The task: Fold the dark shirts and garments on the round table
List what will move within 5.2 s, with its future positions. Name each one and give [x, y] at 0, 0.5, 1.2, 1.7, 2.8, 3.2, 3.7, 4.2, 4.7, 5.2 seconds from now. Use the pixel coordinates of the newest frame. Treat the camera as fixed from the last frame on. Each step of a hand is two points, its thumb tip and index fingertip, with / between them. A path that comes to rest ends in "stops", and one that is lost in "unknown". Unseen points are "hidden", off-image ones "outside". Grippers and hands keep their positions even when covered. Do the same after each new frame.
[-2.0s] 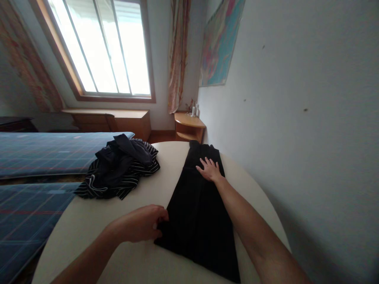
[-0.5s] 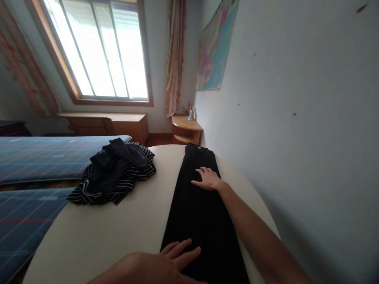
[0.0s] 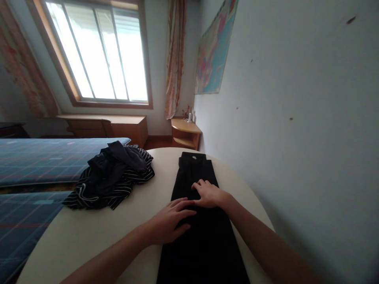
black collared shirt: [198, 217] [198, 205] [194, 196] [196, 199] [195, 206] [192, 201] [194, 204] [194, 207] [193, 205] [191, 206]
left hand: [187, 229]/[198, 215] [186, 223]/[194, 206] [186, 221]/[194, 204] [186, 219]/[194, 200] [184, 214]/[190, 196] [184, 202]/[188, 187] [191, 214]/[192, 193] [196, 234]/[194, 204] [194, 236]/[193, 208] [191, 262]/[194, 224]
right hand: [191, 202]/[192, 189] [184, 161]/[184, 160] [181, 152]/[182, 153] [189, 155]/[190, 156] [195, 179]/[199, 172] [194, 172]/[196, 167] [196, 181]/[195, 174] [193, 191]/[196, 180] [192, 189]/[190, 181] [193, 222]/[191, 202]

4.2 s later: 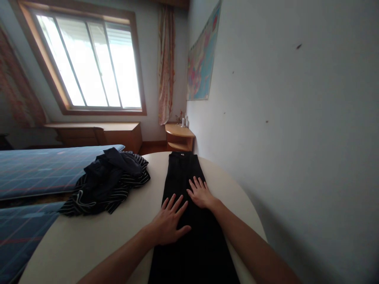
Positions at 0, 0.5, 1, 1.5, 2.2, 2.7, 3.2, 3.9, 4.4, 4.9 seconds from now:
black collared shirt: [188, 205] [188, 203] [185, 204] [185, 206] [184, 209] [183, 208] [183, 208] [182, 203] [183, 207] [182, 211]
left hand: [191, 229]/[189, 202] [189, 230]/[187, 206] [187, 253]/[189, 219] [184, 263]/[189, 226] outside outside/[181, 265] [166, 265]/[178, 255] [163, 247]/[176, 220] [166, 243]/[163, 245] [164, 219]/[165, 217]
right hand: [187, 191]/[190, 181] [186, 189]/[185, 182] [188, 218]/[186, 201] [191, 258]/[188, 231] outside/[192, 278] [191, 267]/[191, 262] [192, 266]/[185, 254] [196, 225]/[194, 232] [192, 258]/[190, 243] [195, 229]/[186, 222]

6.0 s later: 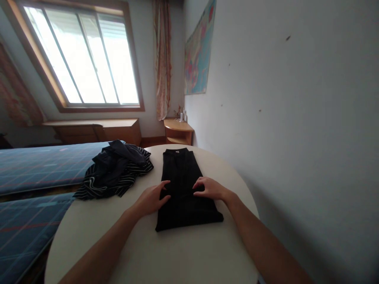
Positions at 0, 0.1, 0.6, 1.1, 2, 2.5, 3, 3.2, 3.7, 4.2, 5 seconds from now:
black collared shirt: [184, 191] [183, 196] [183, 200] [184, 200] [183, 196] [183, 217] [181, 208] [182, 212] [183, 224] [182, 223] [182, 227]
left hand: [168, 196]/[170, 183] [168, 201]/[171, 189] [168, 198]/[173, 195] [167, 203]/[172, 194] [166, 192]/[170, 189] [162, 201]/[166, 199] [164, 186]/[167, 184] [164, 190]/[166, 188] [161, 194]/[164, 192] [162, 193]/[164, 188] [162, 184]/[166, 182]
right hand: [194, 195]/[194, 190] [194, 201]/[194, 196] [194, 205]/[193, 197] [196, 204]/[200, 200] [194, 189]/[193, 186] [195, 202]/[196, 201] [192, 186]/[193, 184] [193, 189]/[193, 187] [196, 192]/[193, 190] [192, 190]/[191, 188] [195, 182]/[193, 180]

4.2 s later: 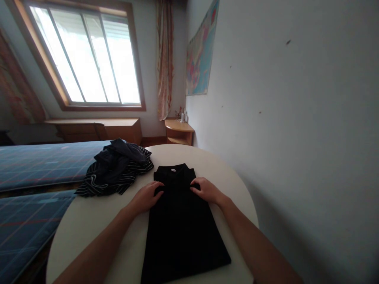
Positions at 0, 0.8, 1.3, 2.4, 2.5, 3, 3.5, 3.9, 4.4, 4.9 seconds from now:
black collared shirt: [181, 221] [181, 225] [182, 230] [181, 223] [181, 221] [182, 221] [194, 195] stops
left hand: [162, 191]/[164, 187] [162, 183]/[166, 180] [160, 195]/[165, 190] [161, 177]/[162, 174] [160, 176]/[161, 173] [177, 192]/[178, 183] [187, 210]/[188, 193] [184, 210]/[188, 192] [189, 214]/[199, 198] [199, 233]/[209, 215]
right hand: [192, 189]/[190, 187] [195, 181]/[193, 179] [195, 193]/[193, 189] [195, 175]/[195, 171] [195, 174]/[196, 170] [181, 188]/[178, 182] [208, 177]/[210, 176] [182, 185]/[182, 177] [203, 176]/[207, 171] [185, 190]/[183, 180]

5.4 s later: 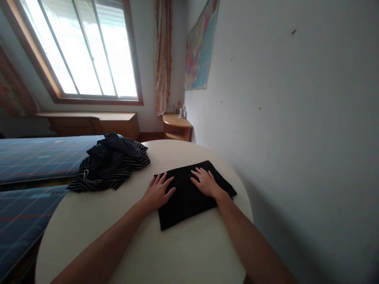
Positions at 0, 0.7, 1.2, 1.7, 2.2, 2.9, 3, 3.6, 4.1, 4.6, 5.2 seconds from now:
black collared shirt: [191, 192] [191, 192] [184, 190] [183, 190] [183, 190] [183, 192] [184, 192] [184, 191] [183, 192] [182, 192] [167, 198]
left hand: [174, 189]/[173, 177] [191, 211]/[197, 197] [183, 204]/[186, 194] [186, 212]/[194, 197] [187, 214]/[195, 199] [184, 211]/[190, 192] [185, 213]/[190, 193] [182, 201]/[185, 188] [180, 188]/[180, 177] [178, 180]/[177, 172] [143, 171]/[147, 174]
right hand: [191, 178]/[191, 172] [209, 172]/[214, 167] [206, 175]/[209, 169] [206, 173]/[210, 174] [207, 172]/[211, 173] [208, 172]/[206, 163] [208, 171]/[204, 164] [199, 161]/[196, 157] [190, 160]/[186, 155] [195, 161]/[192, 156] [161, 170]/[161, 166]

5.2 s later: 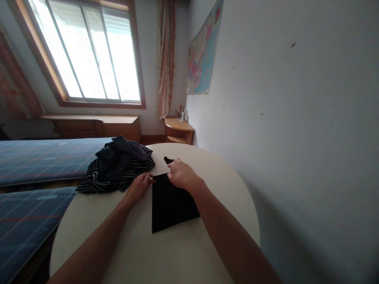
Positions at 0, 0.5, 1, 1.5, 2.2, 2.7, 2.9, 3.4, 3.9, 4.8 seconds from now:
black collared shirt: [175, 201] [171, 204] [173, 201] [170, 199] [171, 202] [179, 197] [179, 198] [180, 197] [181, 197] [194, 182]
right hand: [169, 173]/[168, 170] [157, 191]/[155, 186] [180, 184]/[179, 176] [181, 183]/[182, 176] [183, 186]/[184, 177] [189, 181]/[192, 177] [190, 179]/[191, 179] [191, 184]/[192, 174] [181, 184]/[186, 175] [178, 191]/[181, 178]

